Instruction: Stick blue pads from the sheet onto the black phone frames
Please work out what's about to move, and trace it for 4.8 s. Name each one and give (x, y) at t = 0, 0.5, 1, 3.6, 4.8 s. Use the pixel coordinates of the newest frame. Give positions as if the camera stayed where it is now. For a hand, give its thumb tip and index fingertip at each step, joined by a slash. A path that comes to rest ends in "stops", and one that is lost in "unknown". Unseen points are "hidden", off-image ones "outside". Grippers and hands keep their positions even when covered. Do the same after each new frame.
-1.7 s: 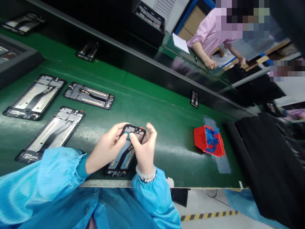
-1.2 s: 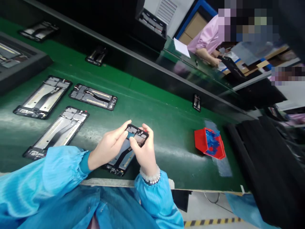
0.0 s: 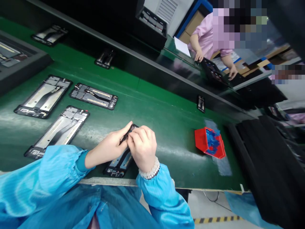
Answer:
black phone frame: (123, 153) (126, 149) (122, 147) (196, 94) (196, 94)
left hand: (129, 138)/(131, 122) (132, 136)/(132, 120) (134, 130)/(130, 126) unknown
right hand: (131, 135)/(128, 137) (148, 141)/(146, 142) (217, 141)/(215, 136) unknown

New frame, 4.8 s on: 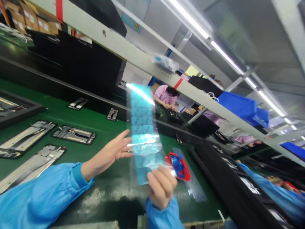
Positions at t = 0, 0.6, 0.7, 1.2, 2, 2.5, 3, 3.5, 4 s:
black phone frame: (112, 114) (112, 114) (112, 114) (112, 114) (112, 114) (112, 114) (110, 134) (104, 174) (102, 178)
clear sheet of blue pads: (144, 135) (118, 162) (115, 163) (114, 164) (111, 164) (112, 151) stops
small blue pad: hidden hidden hidden hidden (118, 166) (126, 129) (123, 144) (119, 166) (111, 161)
left hand: (129, 139)/(131, 130) (118, 174)/(122, 155) (117, 177)/(122, 167) (118, 175)/(118, 172) (117, 163)/(120, 165) (109, 154)/(107, 139) (103, 144)/(99, 137) (107, 162)/(110, 149) (106, 167)/(110, 151)
right hand: (148, 177)/(144, 179) (120, 180)/(122, 177) (118, 180)/(119, 176) (122, 175)/(119, 171) (118, 168)/(118, 172) (124, 134)/(126, 133) unknown

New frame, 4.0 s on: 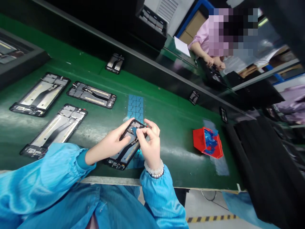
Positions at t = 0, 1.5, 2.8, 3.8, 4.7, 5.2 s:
black phone frame: (126, 145) (128, 150) (130, 149) (129, 149) (131, 152) (129, 152)
small blue pad: (135, 130) (132, 135) stops
left hand: (130, 136)/(133, 118) (129, 131)/(131, 129) (129, 134)/(129, 129) (130, 133)/(131, 124) (130, 143)/(137, 125) (132, 140)/(134, 122)
right hand: (139, 130)/(137, 136) (136, 133)/(133, 138) (135, 134)/(133, 138) (134, 136)/(142, 127) (134, 136)/(144, 130) (140, 138)/(143, 129)

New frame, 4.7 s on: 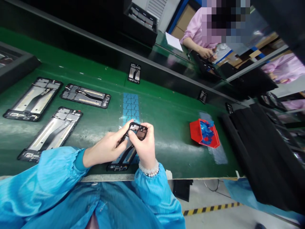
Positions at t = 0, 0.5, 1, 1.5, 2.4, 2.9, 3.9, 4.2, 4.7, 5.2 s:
black phone frame: (127, 148) (125, 148) (125, 149) (125, 148) (120, 144) (121, 144) (142, 75) stops
clear sheet of blue pads: (131, 118) (131, 118) (131, 118) (131, 118) (131, 118) (131, 118) (131, 118) (131, 118) (136, 126) (133, 131)
left hand: (127, 140)/(133, 122) (128, 137)/(130, 120) (126, 139)/(129, 121) (128, 138)/(130, 120) (126, 128)/(119, 129) (122, 126)/(125, 125) (122, 120)/(124, 115) (126, 127)/(127, 121) (137, 150)/(139, 142) (138, 151)/(141, 138)
right hand: (130, 132)/(140, 126) (136, 134)/(138, 125) (129, 133)/(128, 135) (133, 132)/(131, 134) (187, 133)/(185, 129) (131, 137)/(126, 132) (143, 76)/(143, 80) (144, 79)/(144, 78) (148, 147)/(145, 144) (147, 146)/(144, 147)

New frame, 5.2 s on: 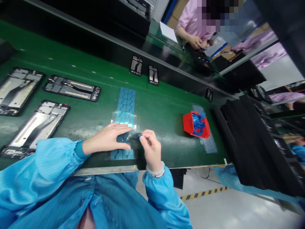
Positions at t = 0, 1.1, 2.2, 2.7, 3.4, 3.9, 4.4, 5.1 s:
black phone frame: (153, 75) (153, 75) (115, 133) (114, 134) (114, 135) (113, 136) (113, 136) (116, 134)
clear sheet of blue pads: (124, 123) (123, 107) stops
small blue pad: (138, 136) (138, 95) (125, 122) (122, 123) (121, 124) (121, 126) (120, 126) (119, 125)
left hand: (131, 143)/(134, 131) (110, 114)/(109, 101) (119, 126)/(124, 116) (118, 127)/(123, 115) (118, 127)/(124, 117) (120, 123)/(122, 121) (119, 123)/(120, 121) (114, 122)/(117, 113)
right hand: (139, 138)/(136, 140) (141, 96)/(141, 97) (129, 122)/(128, 127) (127, 122)/(127, 128) (126, 122)/(126, 128) (124, 124)/(125, 129) (124, 124)/(124, 129) (122, 125)/(130, 116)

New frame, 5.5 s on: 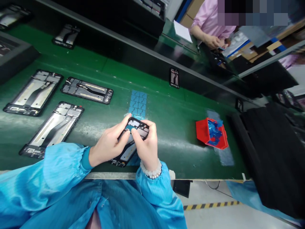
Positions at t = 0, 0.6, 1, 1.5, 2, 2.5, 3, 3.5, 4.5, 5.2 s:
black phone frame: (130, 142) (126, 145) (122, 145) (123, 145) (122, 138) (124, 143) (137, 91) (158, 76) stops
clear sheet of blue pads: (137, 114) (137, 114) (137, 114) (137, 114) (137, 114) (137, 114) (137, 114) (137, 114) (130, 127) (130, 138)
left hand: (128, 131)/(130, 114) (128, 134)/(133, 116) (127, 132)/(130, 114) (128, 133)/(131, 116) (124, 119)/(128, 117) (125, 125)/(126, 113) (116, 108)/(111, 93) (133, 154)/(139, 129) (132, 141)/(132, 136) (138, 140)/(142, 130)
right hand: (134, 130)/(140, 123) (136, 130)/(140, 123) (131, 131)/(126, 130) (135, 130)/(132, 132) (228, 133)/(233, 129) (131, 124)/(138, 117) (146, 100)/(143, 105) (159, 95)/(158, 94) (134, 139)/(132, 136) (151, 132)/(151, 137)

